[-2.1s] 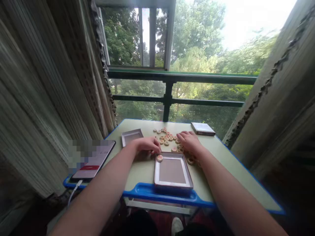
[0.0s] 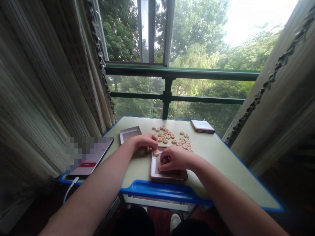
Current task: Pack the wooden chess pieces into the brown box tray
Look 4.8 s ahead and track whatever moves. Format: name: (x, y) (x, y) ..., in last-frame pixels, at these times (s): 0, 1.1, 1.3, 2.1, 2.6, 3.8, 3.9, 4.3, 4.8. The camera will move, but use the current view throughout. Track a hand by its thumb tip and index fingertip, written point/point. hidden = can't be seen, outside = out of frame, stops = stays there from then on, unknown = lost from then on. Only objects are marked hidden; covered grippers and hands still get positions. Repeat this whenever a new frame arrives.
round wooden chess piece with red character: (160, 167) (157, 159) (156, 157) (156, 157) (158, 160) stops
left hand: (157, 147)/(156, 146) (157, 148)/(156, 147) (157, 148)/(156, 148) (157, 147)/(157, 148) (157, 147)/(158, 147) (160, 134)/(160, 135) (159, 133)/(161, 133) (153, 134)/(163, 129) (154, 134)/(162, 131)
right hand: (160, 169)/(161, 166) (159, 162)/(157, 161) (158, 160)/(155, 159) (158, 160)/(157, 160) (171, 137)/(170, 137) (183, 133)/(179, 132) (182, 134)/(178, 133) (184, 133)/(180, 132) (178, 136)/(173, 135)

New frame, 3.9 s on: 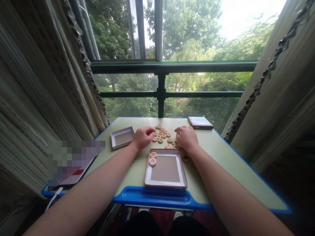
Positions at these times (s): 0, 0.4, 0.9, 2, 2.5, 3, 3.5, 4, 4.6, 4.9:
round wooden chess piece with red character: hidden hidden hidden hidden hidden (164, 143) (165, 147) (164, 164) (164, 164) (162, 163)
left hand: (153, 134)/(156, 133) (148, 135)/(158, 129) (149, 134)/(158, 130) (148, 132)/(151, 136) (148, 134)/(151, 138) (151, 139)/(151, 144) (157, 150)/(153, 150) (154, 153)/(151, 152) stops
right hand: (178, 132)/(175, 132) (181, 132)/(176, 131) (174, 136)/(169, 135) (163, 129)/(164, 127) (169, 135)/(167, 134) (164, 143)/(164, 143) (166, 149)/(163, 147) (166, 164)/(162, 158) (165, 168)/(164, 160) (164, 163)/(163, 160)

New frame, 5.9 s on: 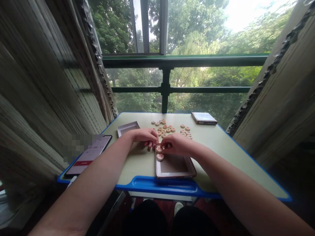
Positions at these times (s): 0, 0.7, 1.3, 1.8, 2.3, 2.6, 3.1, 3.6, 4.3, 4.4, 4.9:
left hand: (157, 144)/(158, 145) (157, 145)/(157, 145) (156, 144)/(157, 145) (156, 144)/(157, 145) (155, 145)/(157, 145) (155, 145)/(157, 145) (156, 144)/(157, 145) (157, 144)/(158, 145) (153, 131)/(161, 132) (154, 132)/(161, 133) (156, 130)/(163, 129)
right hand: (161, 151)/(163, 150) (161, 151)/(159, 148) (166, 149)/(166, 150) (162, 150)/(163, 151) (164, 160)/(169, 157) (161, 158)/(169, 156) (170, 136)/(172, 139) (178, 132)/(176, 132) (174, 134)/(169, 135) (174, 135)/(168, 137) (183, 128)/(178, 129)

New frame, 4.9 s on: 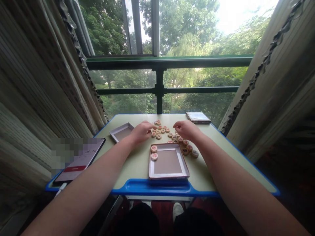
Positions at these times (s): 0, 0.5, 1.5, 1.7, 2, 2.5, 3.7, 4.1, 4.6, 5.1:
round wooden chess piece with red character: hidden hidden hidden hidden (170, 130) (163, 142) (163, 163) (154, 156) stops
left hand: (150, 131)/(157, 129) (158, 126)/(161, 117) (161, 129)/(162, 128) (161, 132)/(163, 132) (160, 131)/(161, 129) (153, 131)/(158, 128) (149, 131)/(155, 134) stops
right hand: (176, 128)/(172, 129) (181, 131)/(178, 129) (169, 130)/(167, 129) (170, 129)/(168, 130) (169, 130)/(168, 129) (163, 145)/(162, 144) (166, 167)/(166, 160) (155, 158)/(159, 154) (154, 157)/(155, 155) (153, 157)/(154, 156)

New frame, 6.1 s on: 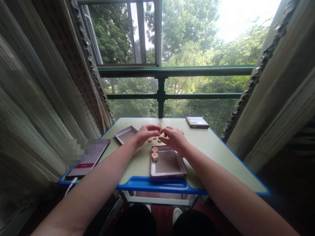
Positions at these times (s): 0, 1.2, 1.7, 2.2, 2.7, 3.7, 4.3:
round wooden chess piece with red character: (161, 131) (163, 163) (158, 163) (156, 163) stops
left hand: (160, 133)/(161, 128) (150, 128)/(151, 130) (149, 129)/(150, 131) (150, 129)/(151, 132) (151, 129)/(151, 133) (151, 130)/(151, 133) (150, 138)/(155, 136)
right hand: (160, 138)/(161, 135) (165, 167)/(164, 160) (159, 166)/(164, 162) (157, 165)/(163, 161) (157, 155)/(155, 154) (166, 133)/(166, 134) (180, 128)/(177, 127)

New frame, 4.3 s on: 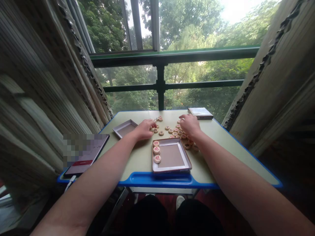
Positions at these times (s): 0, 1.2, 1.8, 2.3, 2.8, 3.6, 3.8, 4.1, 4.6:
left hand: (151, 131)/(157, 129) (154, 128)/(159, 126) (156, 129)/(159, 129) (158, 131)/(159, 131) (159, 130)/(158, 130) (156, 130)/(160, 130) (161, 130)/(163, 128) (167, 124)/(170, 131) (171, 130)/(171, 137)
right hand: (182, 119)/(180, 118) (177, 127)/(174, 125) (170, 126)/(170, 125) (168, 127)/(169, 127) (172, 123)/(173, 123) (182, 127)/(178, 126) (186, 124)/(181, 121) (187, 130)/(187, 130) (192, 147)/(183, 134)

